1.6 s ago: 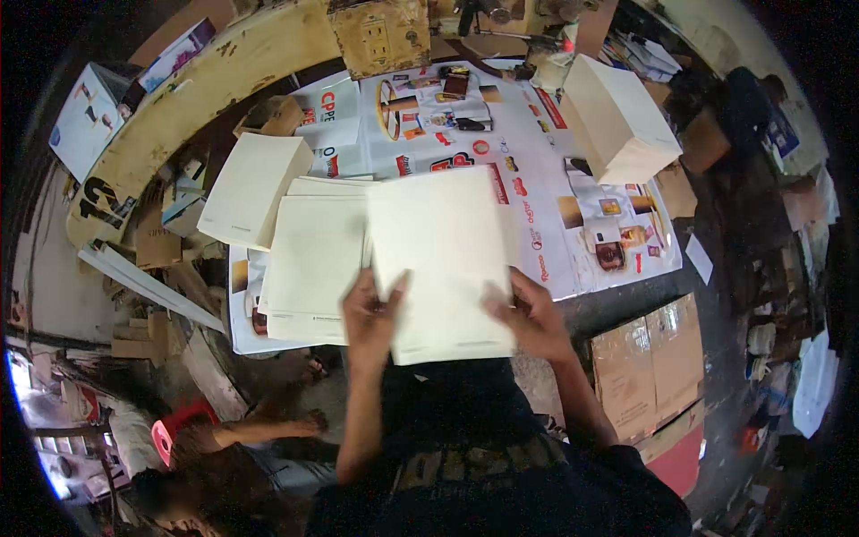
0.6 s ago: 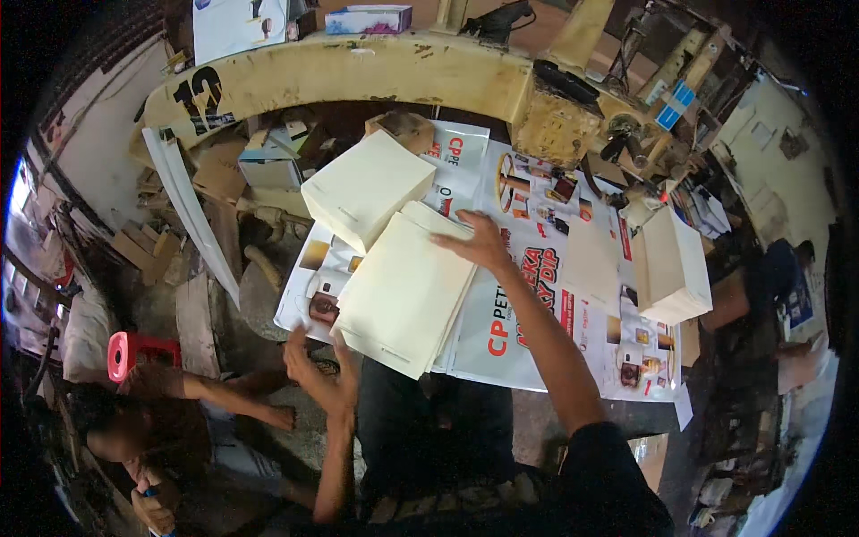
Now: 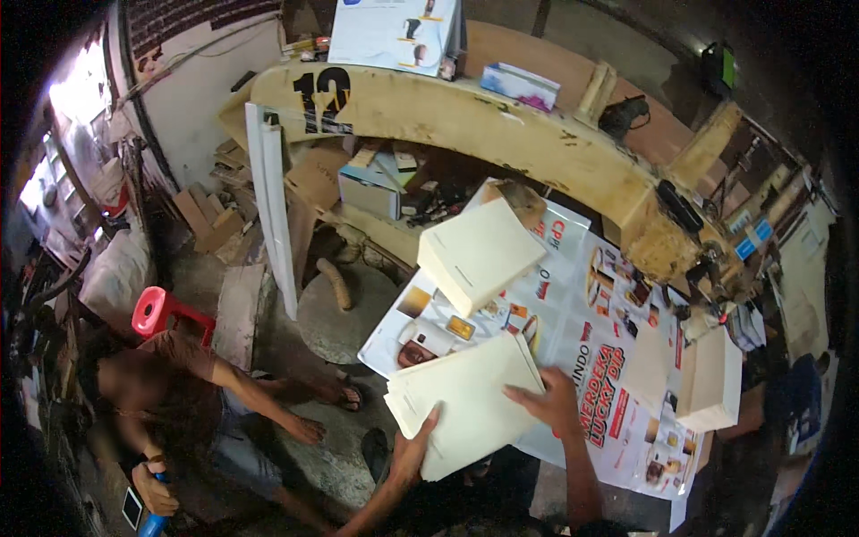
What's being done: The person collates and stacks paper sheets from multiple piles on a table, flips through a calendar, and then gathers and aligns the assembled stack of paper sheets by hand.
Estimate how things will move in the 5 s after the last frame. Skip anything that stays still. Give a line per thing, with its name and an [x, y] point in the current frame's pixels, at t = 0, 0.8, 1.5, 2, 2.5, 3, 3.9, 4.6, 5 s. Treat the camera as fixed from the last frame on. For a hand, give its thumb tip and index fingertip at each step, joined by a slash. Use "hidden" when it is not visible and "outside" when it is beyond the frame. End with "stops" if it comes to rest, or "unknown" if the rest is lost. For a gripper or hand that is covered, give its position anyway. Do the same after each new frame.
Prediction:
bundle of cream paper sheets: [466, 403] [554, 370] [562, 379] [571, 385] [531, 384] [533, 418] [546, 376] [587, 362] [576, 373]
left hand: [434, 405]/[431, 399] [514, 381]/[504, 343] [539, 400]/[515, 347] [533, 402]/[506, 356] [533, 401]/[504, 350] [523, 411]/[507, 400] [550, 403]/[533, 339] [540, 417]/[516, 362] [531, 416]/[514, 370]
right hand: [510, 388]/[524, 376] [614, 392]/[626, 357] [664, 361]/[668, 319] [529, 363]/[547, 310] [551, 410]/[559, 362] [563, 402]/[563, 404] [591, 385]/[589, 367] [537, 444]/[550, 371] [537, 432]/[582, 332]

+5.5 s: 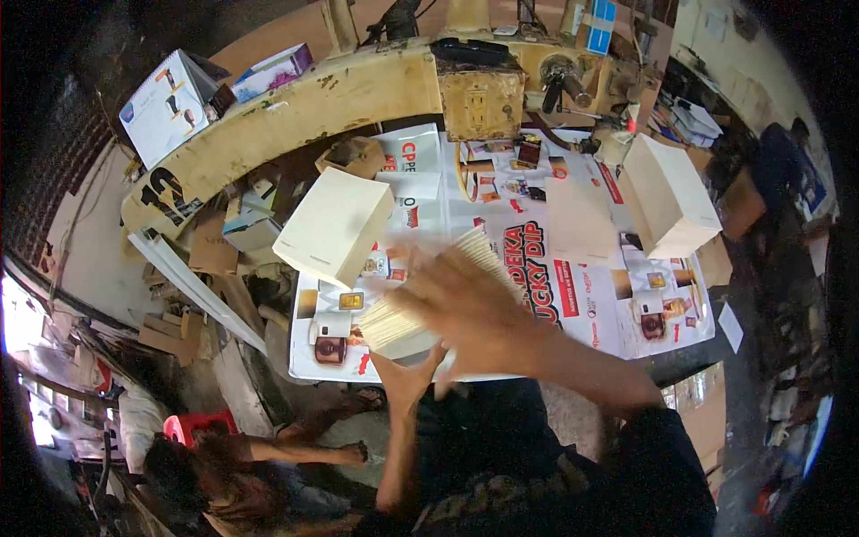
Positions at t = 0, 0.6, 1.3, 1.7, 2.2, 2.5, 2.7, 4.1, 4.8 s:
bundle of cream paper sheets: [432, 298] [425, 316] [420, 267] [429, 303] [431, 277] [432, 298] [451, 318] [437, 328] [444, 349]
left hand: [441, 334]/[391, 311] [445, 342]/[392, 312] [423, 288]/[398, 272] [413, 329]/[406, 320] [418, 303]/[389, 279] [408, 328]/[382, 296] [437, 339]/[404, 299] [443, 354]/[418, 340] [441, 363]/[419, 348]
right hand: [440, 356]/[383, 245] [472, 373]/[421, 259] [471, 253]/[458, 240] [496, 311]/[477, 275] [465, 304]/[479, 269] [473, 311]/[481, 268] [465, 334]/[467, 281] [471, 350]/[469, 327] [488, 363]/[483, 310]

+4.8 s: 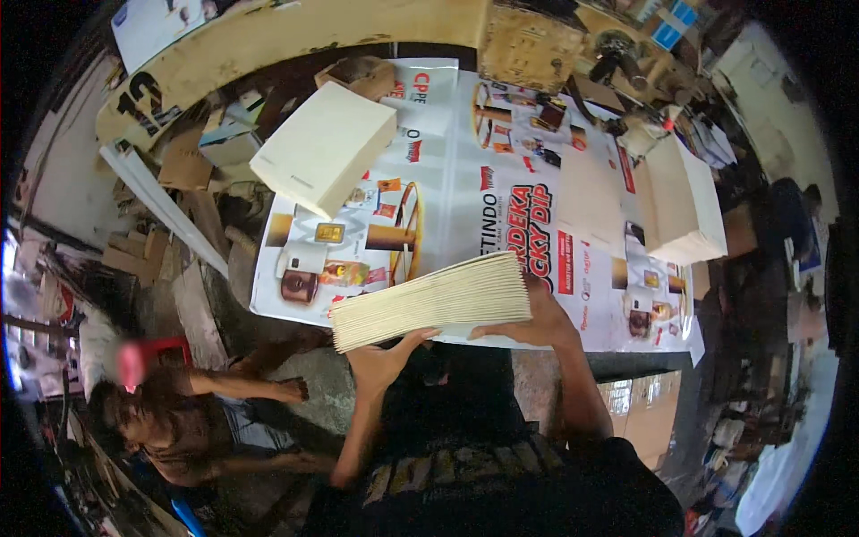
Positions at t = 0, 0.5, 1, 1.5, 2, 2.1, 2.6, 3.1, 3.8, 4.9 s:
bundle of cream paper sheets: [432, 303] [415, 298] [428, 286] [462, 329] [428, 369] [424, 329] [431, 298] [446, 255] [462, 290] [489, 382]
left hand: [427, 319]/[405, 298] [415, 319]/[378, 286] [427, 310]/[395, 279] [420, 368]/[435, 366] [384, 406]/[378, 376] [379, 373]/[367, 342] [391, 306]/[377, 276] [416, 295]/[398, 266] [411, 326]/[396, 290] [411, 425]/[400, 389]
right hand: [477, 328]/[481, 268] [459, 331]/[486, 243] [462, 339]/[467, 274] [480, 352]/[477, 338] [476, 413]/[473, 363] [481, 397]/[479, 325] [479, 308]/[493, 272] [486, 296]/[506, 258] [514, 327]/[521, 291] [512, 345]/[532, 255]

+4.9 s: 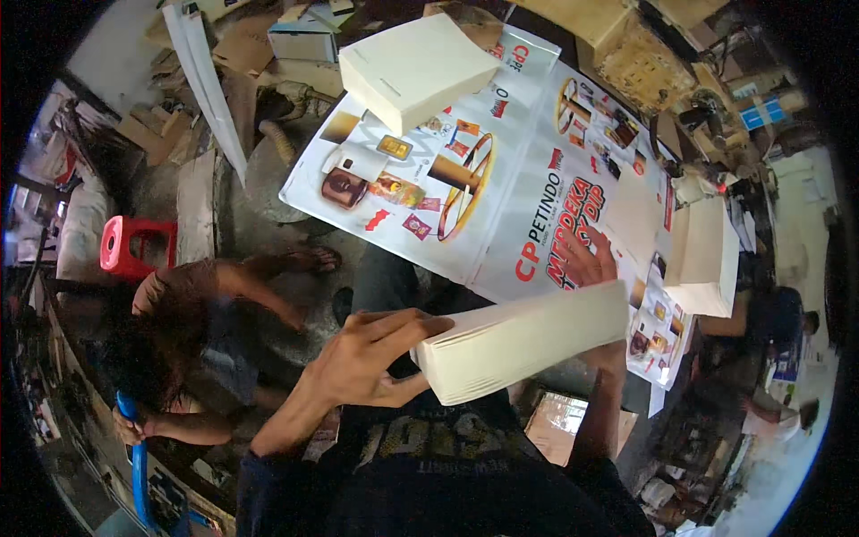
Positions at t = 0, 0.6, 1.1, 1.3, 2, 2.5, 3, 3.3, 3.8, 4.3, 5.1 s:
bundle of cream paper sheets: [523, 341] [455, 199] [411, 52] [412, 55] [413, 60] [407, 80] [363, 197] [356, 200] [357, 241] [493, 195] [491, 192]
thick stack of cream paper sheets: [417, 71] [417, 71] [417, 71] [417, 71] [430, 106] [424, 138] hidden hidden hidden hidden hidden
left hand: [432, 365]/[440, 321] [331, 130]/[370, 122] [373, 54]/[360, 59] [380, 65]/[350, 70] [391, 75]/[371, 87] [375, 110]/[359, 123] [286, 240]/[312, 222] [296, 233]/[319, 222] [311, 246]/[308, 239] [421, 235]/[395, 128] [436, 247]/[408, 168]
right hand: [552, 313]/[585, 238] [497, 213]/[508, 178] [443, 52]/[451, 48] [471, 44]/[488, 56] [484, 54]/[472, 57] [478, 75]/[465, 80] [463, 150]/[448, 163] [483, 105]/[472, 108] [432, 229]/[440, 179] [541, 235]/[552, 203] [610, 207]/[592, 184]

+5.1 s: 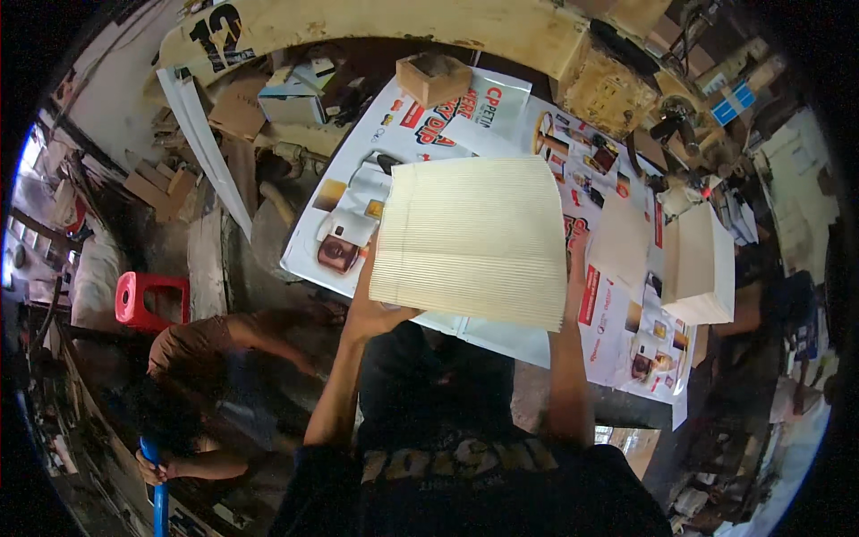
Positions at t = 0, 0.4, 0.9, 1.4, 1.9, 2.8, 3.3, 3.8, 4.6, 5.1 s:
bundle of cream paper sheets: [470, 244] [471, 241] [469, 250] [461, 255] [433, 253] [424, 218] [454, 215] [445, 229] [473, 250] [449, 249]
left hand: [423, 304]/[392, 232] [429, 303]/[385, 202] [429, 303]/[397, 229] [422, 308]/[386, 233] [394, 287]/[361, 229] [395, 269]/[352, 167] [412, 283]/[451, 179] [414, 285]/[432, 185] [429, 279]/[427, 174] [388, 288]/[439, 164]
right hand: [586, 238]/[568, 218] [567, 171]/[540, 167] [571, 214]/[534, 206] [529, 193]/[560, 150] [422, 245]/[454, 175] [449, 271]/[452, 181] [438, 271]/[443, 191] [469, 287]/[464, 193] [508, 316]/[519, 220] [467, 323]/[496, 238]

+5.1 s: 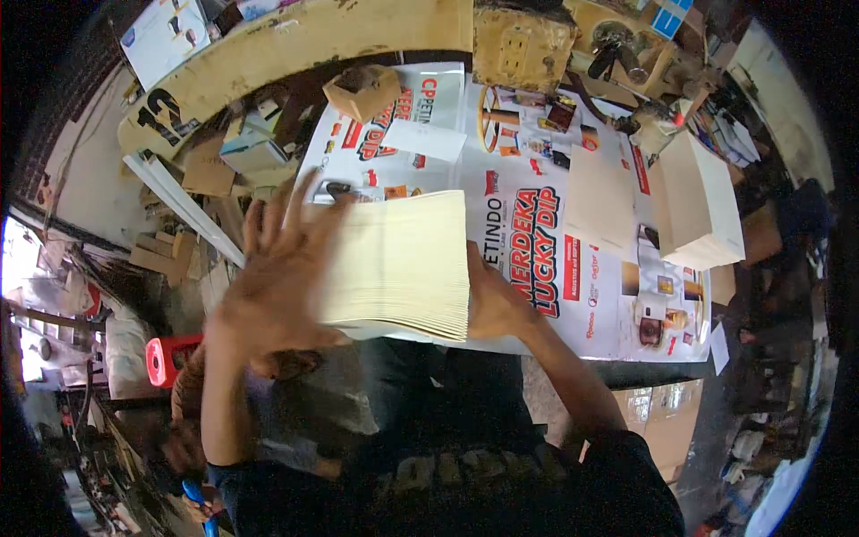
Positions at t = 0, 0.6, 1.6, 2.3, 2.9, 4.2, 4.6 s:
bundle of cream paper sheets: [392, 266] [401, 272] [418, 277] [488, 287] [441, 302] [430, 306] [435, 306]
left hand: [334, 322]/[344, 191] [336, 333]/[338, 203] [357, 290]/[315, 228] [432, 321]/[474, 224] [418, 306]/[482, 269] [409, 320]/[457, 280] [404, 315]/[451, 276]
right hand: [439, 329]/[450, 236] [450, 327]/[462, 240] [475, 320]/[480, 223] [511, 211]/[501, 210] [501, 289]/[493, 287] [486, 343]/[482, 308] [503, 306]/[494, 261]

